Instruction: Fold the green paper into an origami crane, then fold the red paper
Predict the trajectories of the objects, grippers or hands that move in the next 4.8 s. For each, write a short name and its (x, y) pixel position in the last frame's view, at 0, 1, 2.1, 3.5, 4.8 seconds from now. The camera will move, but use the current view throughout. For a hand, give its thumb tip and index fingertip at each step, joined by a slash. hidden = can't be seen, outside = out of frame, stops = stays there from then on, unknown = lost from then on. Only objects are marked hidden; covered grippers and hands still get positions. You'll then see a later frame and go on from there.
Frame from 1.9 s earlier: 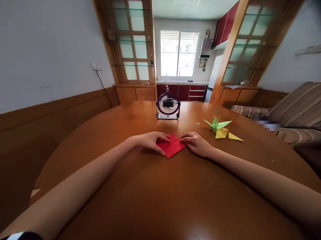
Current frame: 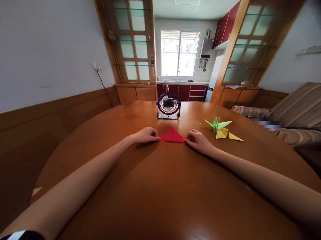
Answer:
red origami paper: (172, 137) (177, 138) (176, 138) (181, 137) (176, 142)
left hand: (162, 139)/(156, 140) (178, 149)/(179, 139) (175, 145)/(176, 135) (175, 139)/(177, 138) (171, 142)/(171, 142)
right hand: (185, 140)/(187, 142) (184, 145)/(177, 143) (186, 142)/(190, 148) (182, 140)/(180, 140) (187, 146)/(183, 146)

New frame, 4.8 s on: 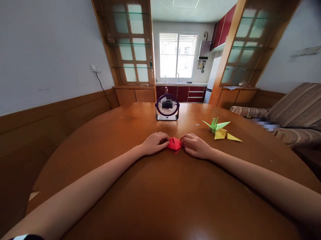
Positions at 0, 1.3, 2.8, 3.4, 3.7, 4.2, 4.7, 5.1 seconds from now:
red origami paper: (174, 144) (173, 145) (176, 146) (174, 144) (175, 139) (180, 140) (174, 142) (172, 138)
left hand: (169, 143)/(170, 143) (173, 150)/(174, 135) (178, 152)/(177, 139) (176, 150)/(172, 138) (174, 142)/(176, 132) (177, 142)/(179, 141) (170, 146)/(175, 144) (165, 140)/(170, 136)
right hand: (186, 148)/(181, 148) (185, 157)/(173, 157) (185, 150)/(180, 151) (185, 147)/(181, 148) (183, 142)/(182, 137) (182, 143)/(179, 141) (182, 146)/(176, 144) (185, 142)/(178, 138)

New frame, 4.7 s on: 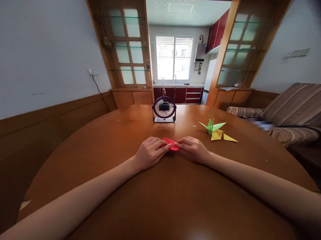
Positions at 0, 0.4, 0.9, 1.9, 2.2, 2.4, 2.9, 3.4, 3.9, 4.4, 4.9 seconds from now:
red origami paper: (171, 145) (169, 141) (169, 138) (168, 142) (168, 143) (168, 144) stops
left hand: (166, 149)/(172, 147) (161, 144)/(166, 139) (155, 134)/(156, 136) (153, 138)/(152, 135) (152, 141)/(152, 140) (154, 142)/(157, 136) (159, 151)/(170, 145) (167, 155)/(171, 144) (169, 154)/(173, 146) (171, 162)/(174, 145) (172, 164)/(174, 146)
right hand: (178, 149)/(173, 146) (181, 145)/(175, 141) (182, 138)/(182, 140) (183, 140)/(185, 143) (183, 142)/(184, 141) (183, 143)/(178, 138) (181, 149)/(171, 147) (180, 151)/(171, 149) (181, 152)/(172, 152) (181, 152)/(173, 152) (182, 151)/(176, 152)

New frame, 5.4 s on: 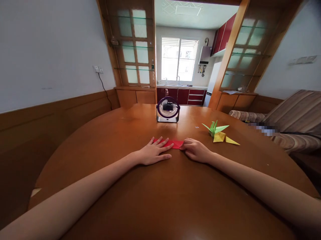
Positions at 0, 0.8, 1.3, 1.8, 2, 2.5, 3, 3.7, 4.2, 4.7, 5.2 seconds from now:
left hand: (171, 157)/(174, 145) (163, 146)/(165, 143) (170, 147)/(167, 136) (171, 146)/(168, 129) (174, 150)/(167, 125) (176, 150)/(169, 126) (177, 151)/(170, 126) (176, 152)/(168, 126) stops
right hand: (187, 150)/(181, 152) (183, 150)/(177, 149) (179, 148)/(175, 146) (181, 146)/(177, 144) (181, 146)/(177, 143) (179, 147)/(176, 145) (179, 147)/(176, 145) (179, 148)/(177, 146) (182, 147)/(177, 144) (183, 146)/(179, 142) (180, 148)/(177, 141)

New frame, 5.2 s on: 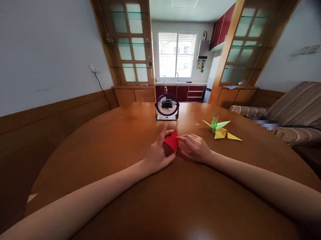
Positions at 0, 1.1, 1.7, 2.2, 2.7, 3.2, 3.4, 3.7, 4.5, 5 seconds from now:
red origami paper: (172, 141) (173, 145) (178, 147) (177, 152) (175, 154) stops
left hand: (174, 151)/(166, 124) (174, 153)/(174, 128) (170, 151)/(174, 130) (171, 153)/(175, 142) (173, 160)/(177, 147) (171, 159)/(169, 155) (168, 160)/(169, 156) (161, 157)/(165, 162) (160, 160)/(166, 164) (173, 153)/(170, 152)
right hand: (181, 146)/(176, 140) (179, 150)/(177, 143) (181, 150)/(181, 145) (183, 150)/(177, 143) (183, 151)/(173, 143) (184, 154)/(179, 156) (184, 158)/(177, 160) (184, 157)/(177, 159) (186, 159)/(179, 162) (185, 158)/(181, 161)

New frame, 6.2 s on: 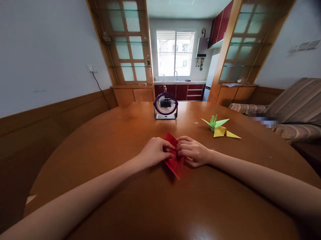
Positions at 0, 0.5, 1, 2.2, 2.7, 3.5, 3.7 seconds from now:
red origami paper: (174, 156) (174, 156) (174, 153) (174, 140) (174, 139) (185, 125) (192, 124)
left hand: (174, 156)/(176, 153) (167, 159)/(168, 158) (168, 155)/(168, 157) (166, 145)/(167, 141) (167, 146)/(166, 140) (164, 143)/(165, 139) (164, 143)/(165, 140)
right hand: (183, 157)/(180, 159) (185, 159)/(182, 160) (185, 156)/(180, 157) (179, 154)/(173, 150) (182, 158)/(176, 145) (189, 135)/(188, 133) (195, 133)/(194, 133)

